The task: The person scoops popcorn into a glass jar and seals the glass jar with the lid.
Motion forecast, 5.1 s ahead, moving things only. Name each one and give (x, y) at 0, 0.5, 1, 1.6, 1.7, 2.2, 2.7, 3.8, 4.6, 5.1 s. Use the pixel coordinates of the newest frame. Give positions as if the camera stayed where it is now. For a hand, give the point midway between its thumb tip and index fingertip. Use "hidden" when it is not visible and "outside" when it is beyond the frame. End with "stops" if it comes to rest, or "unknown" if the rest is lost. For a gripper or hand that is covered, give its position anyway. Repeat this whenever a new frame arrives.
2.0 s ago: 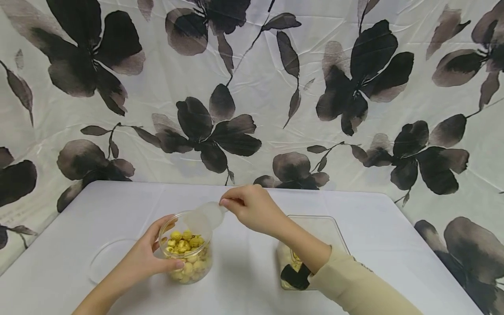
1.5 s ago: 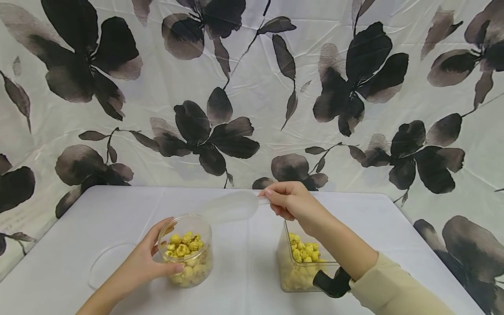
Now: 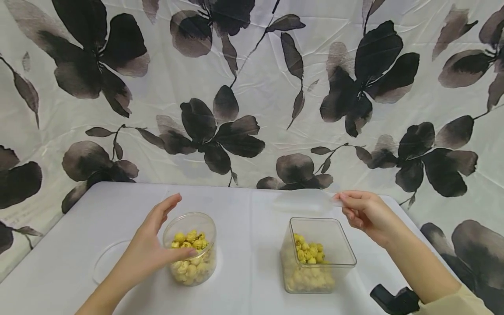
translucent plastic scoop: (306, 202) (324, 206) (336, 214) (332, 236) (329, 238) (318, 244) (322, 245) (319, 251) (321, 255) (321, 256)
left hand: (185, 220) (218, 218) (265, 233) (289, 240) (290, 240) stops
right hand: (327, 197) (347, 202) (354, 205) (334, 223) (328, 228) (316, 234) (320, 231) (314, 238) (322, 244) (327, 242)

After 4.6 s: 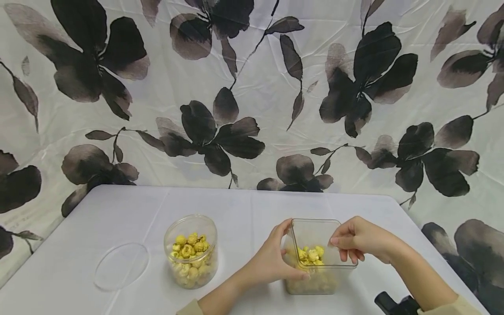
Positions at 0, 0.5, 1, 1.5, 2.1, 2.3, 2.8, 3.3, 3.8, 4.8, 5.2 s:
scoopful of yellow popcorn: (312, 255) (314, 256) (316, 255) (317, 254) (316, 249) stops
right hand: (323, 245) (328, 243) (332, 238) (334, 238) (332, 234) (333, 235) (334, 236) (336, 236) stops

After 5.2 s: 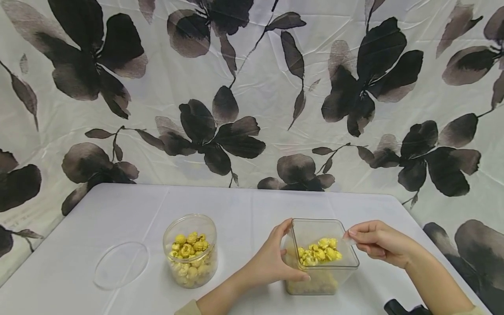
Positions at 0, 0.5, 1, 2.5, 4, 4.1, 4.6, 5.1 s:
translucent plastic scoop: (324, 250) (325, 248) (326, 250) (325, 249) (326, 249) (327, 249) (329, 244) (332, 238)
scoopful of yellow popcorn: (320, 251) (320, 248) (322, 251) (321, 249) (322, 248) (323, 248) (324, 242) (328, 236)
right hand: (339, 236) (341, 233) (342, 235) (340, 236) (344, 236) (345, 236) (347, 233) (351, 229)

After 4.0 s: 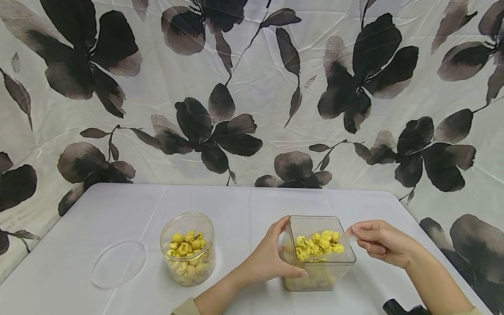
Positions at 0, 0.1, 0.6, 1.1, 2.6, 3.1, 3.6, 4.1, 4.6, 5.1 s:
translucent plastic scoop: (324, 246) (325, 245) (326, 241) (330, 235) (326, 223) (321, 218) (318, 213) (309, 210) (294, 204) (269, 201)
scoopful of yellow popcorn: (319, 245) (320, 244) (321, 239) (325, 233) (321, 220) (317, 215) (313, 210) (305, 207) (290, 202) (265, 199)
right hand: (341, 232) (342, 232) (344, 230) (348, 225) (345, 215) (343, 211) (340, 206) (332, 202) (317, 196) (292, 192)

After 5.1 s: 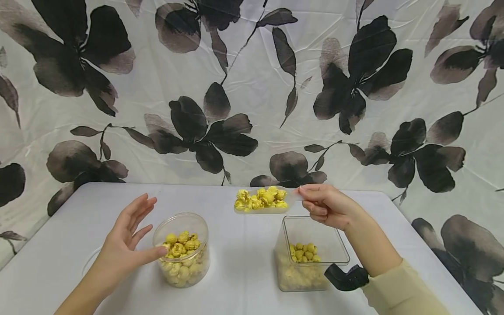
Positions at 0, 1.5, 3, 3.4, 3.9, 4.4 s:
translucent plastic scoop: (265, 202) (203, 222) (222, 186) (237, 184) (257, 184) (284, 186)
scoopful of yellow popcorn: (261, 199) (198, 222) (181, 241) stops
left hand: (154, 221) (170, 239) (169, 239) (169, 239) (161, 235) (152, 226)
right hand: (288, 193) (219, 203) (247, 180) (265, 177) (283, 181) (308, 184)

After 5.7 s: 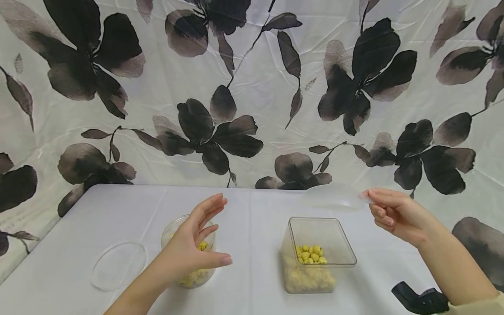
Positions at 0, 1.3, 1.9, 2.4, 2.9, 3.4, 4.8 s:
translucent plastic scoop: (334, 198) (328, 237) (320, 243) (319, 244) (324, 245) (323, 250) (318, 246)
left hand: (221, 223) (289, 240) (292, 239) stops
right hand: (358, 194) (328, 226) (321, 238) (320, 237) (316, 229) (315, 232) (317, 235)

